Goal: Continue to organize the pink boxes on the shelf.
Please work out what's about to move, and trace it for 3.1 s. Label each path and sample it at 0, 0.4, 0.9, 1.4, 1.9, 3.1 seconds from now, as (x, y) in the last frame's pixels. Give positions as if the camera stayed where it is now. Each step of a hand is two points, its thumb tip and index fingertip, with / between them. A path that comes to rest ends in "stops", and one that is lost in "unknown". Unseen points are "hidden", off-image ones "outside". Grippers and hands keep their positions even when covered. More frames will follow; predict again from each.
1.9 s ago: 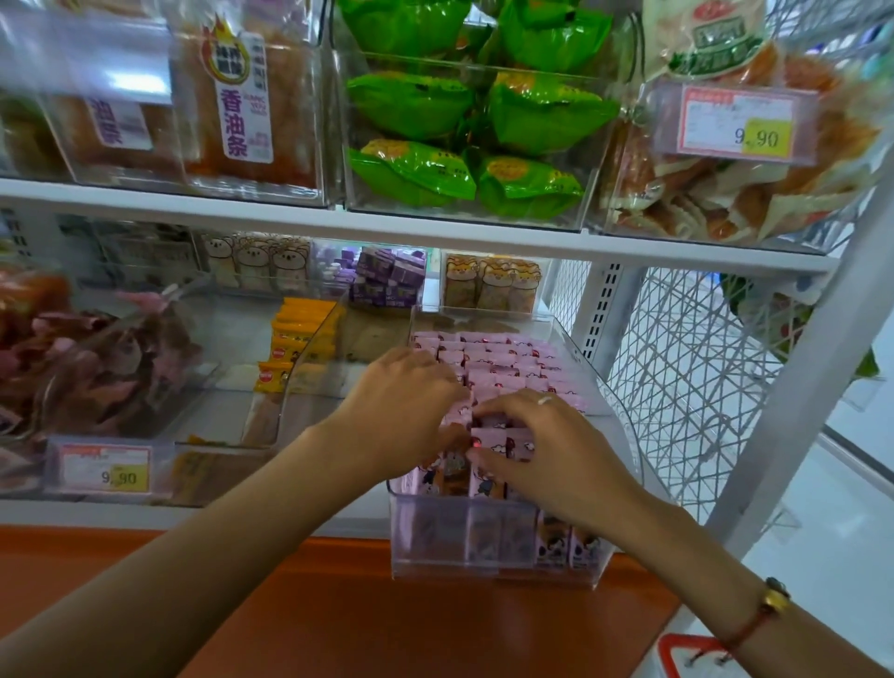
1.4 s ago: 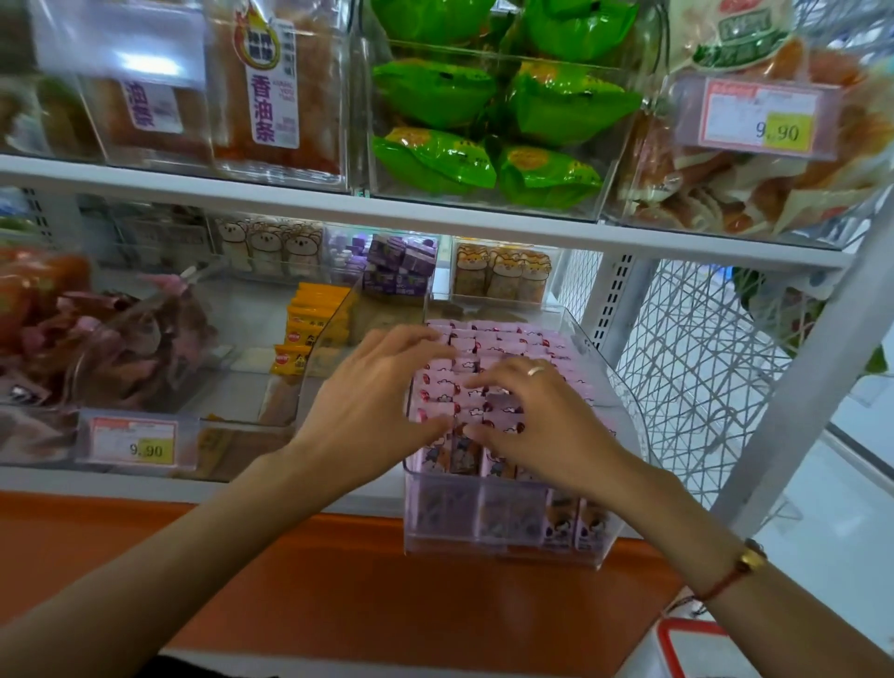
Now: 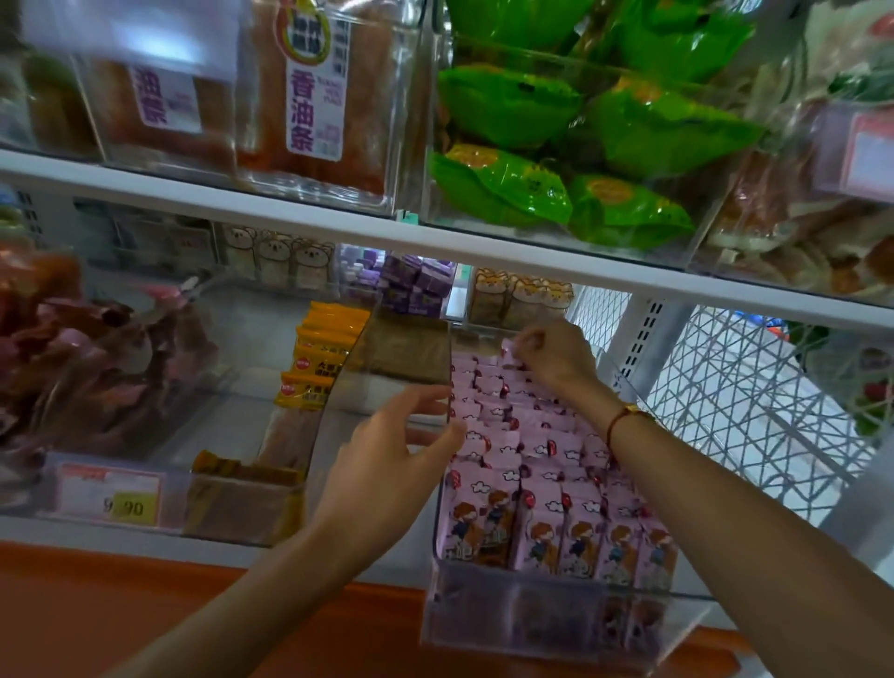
pink cartoon snack packet: (511, 355) (567, 355) (594, 427) (584, 435) (589, 448) (579, 425)
left hand: (465, 415)/(456, 380) (470, 398)/(452, 344) (610, 501)/(570, 425) (595, 489)/(577, 406) (599, 453)/(619, 472) (590, 468)/(569, 397)
right hand: (517, 338)/(512, 347) (619, 335)/(616, 327) (649, 377)/(610, 375) (608, 424)/(601, 400) (599, 406)/(586, 387) (597, 432)/(594, 380)

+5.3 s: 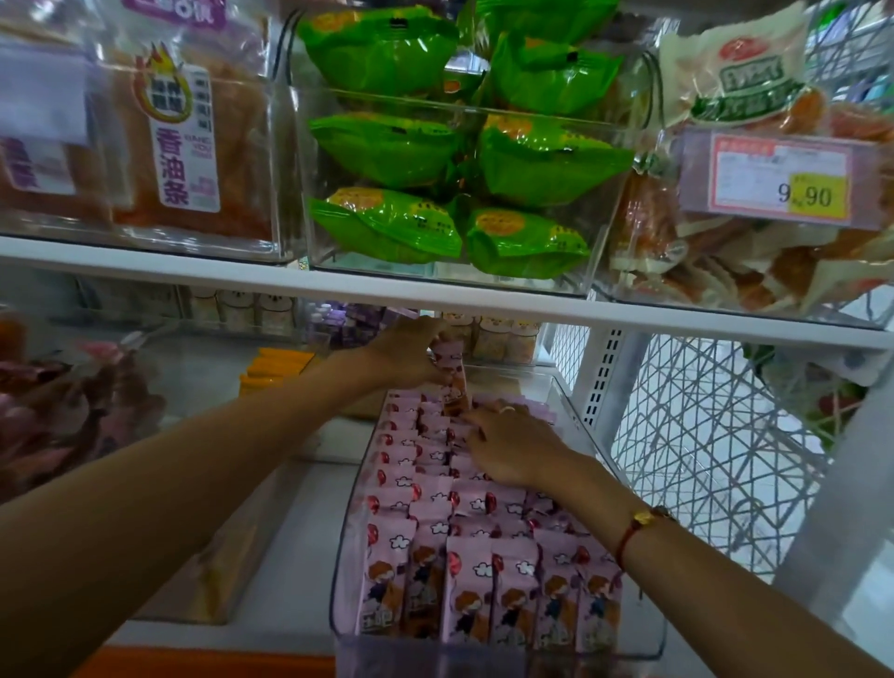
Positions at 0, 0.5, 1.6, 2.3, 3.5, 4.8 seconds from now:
pink cartoon snack packet: hidden hidden (420, 367) (427, 472) (462, 489) (449, 448)
left hand: (457, 379)/(441, 349) (461, 392)/(468, 390) (372, 324)/(371, 328) (373, 419)/(397, 391) (464, 494)/(491, 522) (444, 487)/(444, 432)
right hand: (465, 426)/(457, 406) (462, 465)/(456, 421) (468, 465)/(455, 427) (403, 506)/(404, 460) (480, 439)/(465, 435) (440, 495)/(464, 392)

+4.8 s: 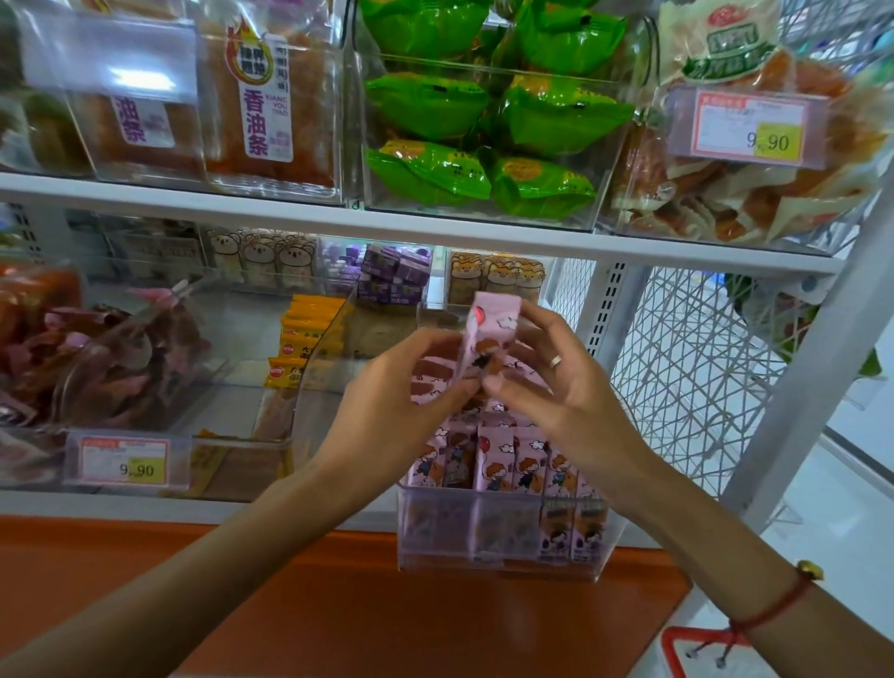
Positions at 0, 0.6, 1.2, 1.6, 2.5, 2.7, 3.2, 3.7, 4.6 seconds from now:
pink cartoon snack packet: (485, 350) (426, 311) (462, 305) (472, 314) hidden hidden hidden hidden hidden
pink cartoon snack packet: hidden hidden hidden hidden hidden (476, 322) (444, 344) (505, 391) (528, 386)
left hand: (481, 378)/(480, 337) (429, 315)/(413, 290) (460, 309)/(454, 286) (479, 323)/(477, 290) (492, 341)/(482, 336) (471, 285)/(467, 292) (424, 283)/(424, 277) (526, 432)/(491, 370) (534, 424)/(525, 369)
right hand: (479, 382)/(495, 308) (503, 369)/(508, 319) (479, 357)/(481, 362) (482, 371)/(474, 353) (490, 384)/(479, 366) (486, 388)/(478, 373) (498, 344)/(483, 317) (504, 389)/(499, 374) (547, 361)/(528, 349)

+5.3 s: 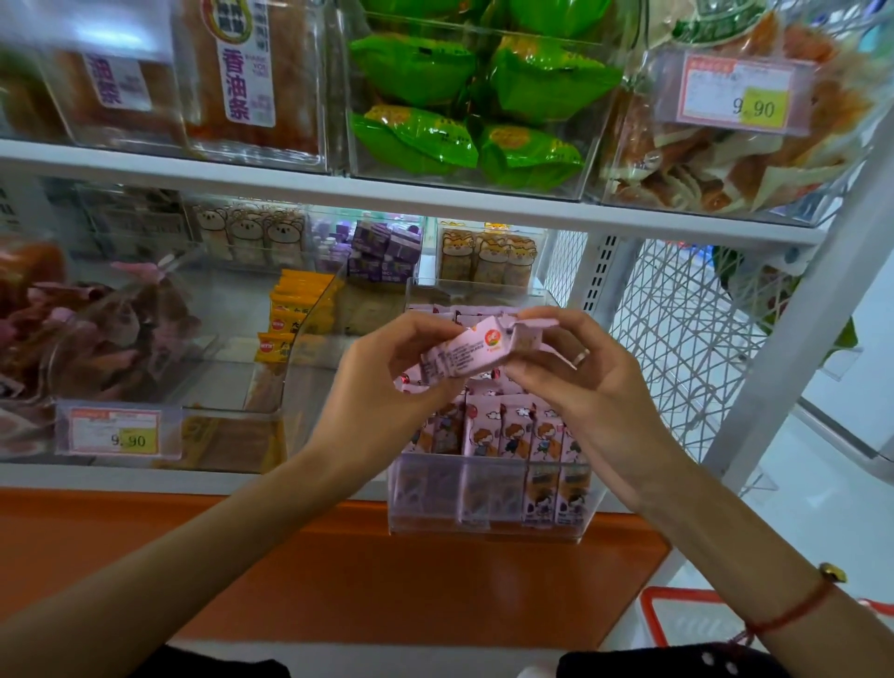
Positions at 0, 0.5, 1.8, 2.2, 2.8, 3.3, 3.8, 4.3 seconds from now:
pink cartoon snack packet: (478, 350) (495, 341) (488, 299) (476, 312) hidden hidden hidden hidden
pink cartoon snack packet: hidden hidden hidden hidden hidden hidden (467, 293) (429, 324)
left hand: (471, 380)/(475, 330) (483, 375)/(480, 314) (404, 363)/(401, 321) (405, 367)/(402, 333) (412, 337)/(393, 289) (479, 331)/(469, 329) (455, 239)/(449, 250) (400, 249)/(402, 256)
right hand: (509, 373)/(515, 310) (523, 373)/(531, 318) (489, 292)/(502, 266) (482, 310)/(476, 289) (481, 363)/(470, 326) (490, 414)/(481, 366) (487, 411)/(475, 361) (454, 321)/(443, 279)

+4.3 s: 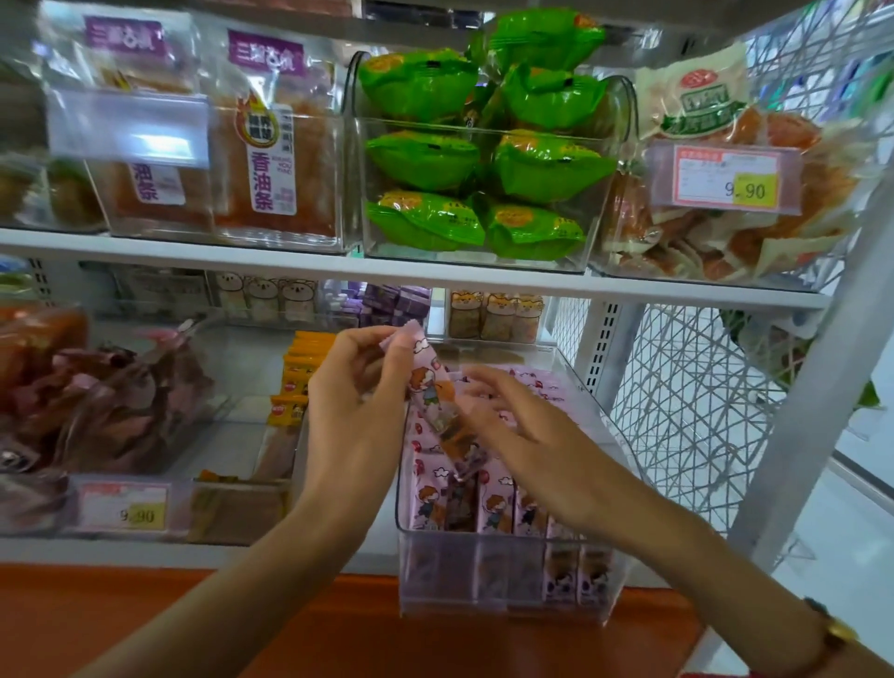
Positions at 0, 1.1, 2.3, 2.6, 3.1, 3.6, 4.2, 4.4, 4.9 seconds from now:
pink cartoon snack packet: (440, 400) (499, 392) (503, 408) (495, 407) (462, 384) (461, 353) (479, 378) hidden hidden
left hand: (411, 329)/(412, 333) (504, 428)/(502, 374) (501, 420)/(488, 367) (502, 441)/(520, 414) (459, 375)/(456, 344) (462, 345)/(444, 318) (490, 388)/(488, 358) (489, 406)/(481, 380) (494, 391)/(492, 390)
right hand: (464, 401)/(452, 351) (496, 405)/(499, 371) (528, 398)/(526, 369) (513, 413)/(506, 348) (488, 426)/(486, 385) (482, 414)/(476, 390) (485, 426)/(475, 401) (488, 436)/(481, 401) (479, 465)/(482, 409)

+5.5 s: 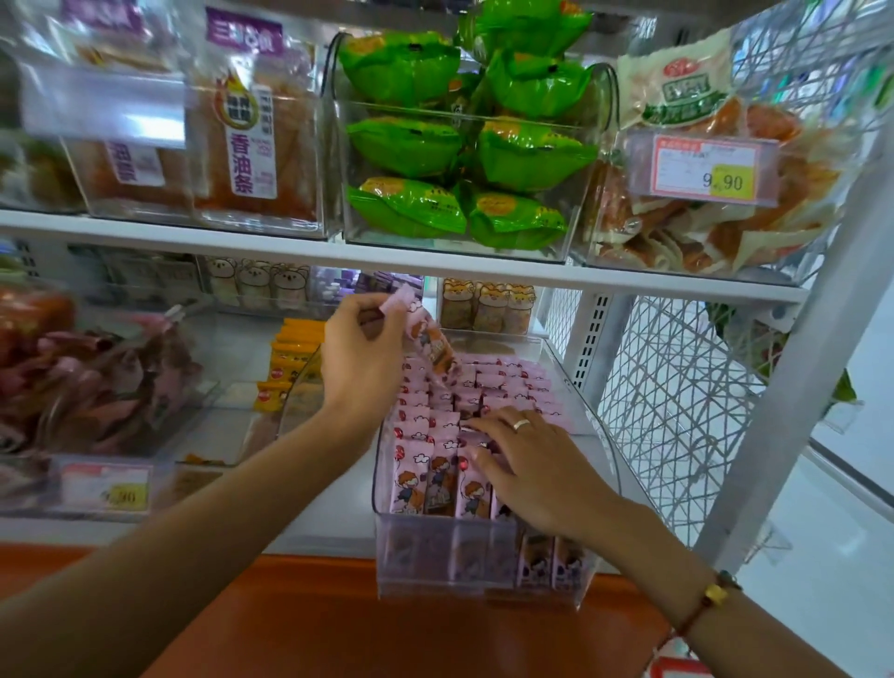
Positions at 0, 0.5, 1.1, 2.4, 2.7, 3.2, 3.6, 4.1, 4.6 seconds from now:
pink cartoon snack packet: (426, 337) (469, 395) (490, 397) (437, 368) (447, 381) (456, 368) (445, 376) hidden hidden
left hand: (398, 295)/(401, 295) (420, 357)/(431, 329) (478, 422)/(484, 375) (455, 402)/(439, 365) (442, 380)/(412, 319) (434, 369)/(430, 340) (446, 378)/(448, 339) (472, 406)/(472, 392) (481, 402)/(478, 400)
right hand: (467, 445)/(462, 414) (448, 399)/(450, 380) (492, 382)/(476, 372) (460, 446)/(484, 340) (478, 402)/(465, 382) (506, 377)/(507, 358) (471, 430)/(461, 413) (479, 438)/(472, 394) (475, 461)/(462, 423)

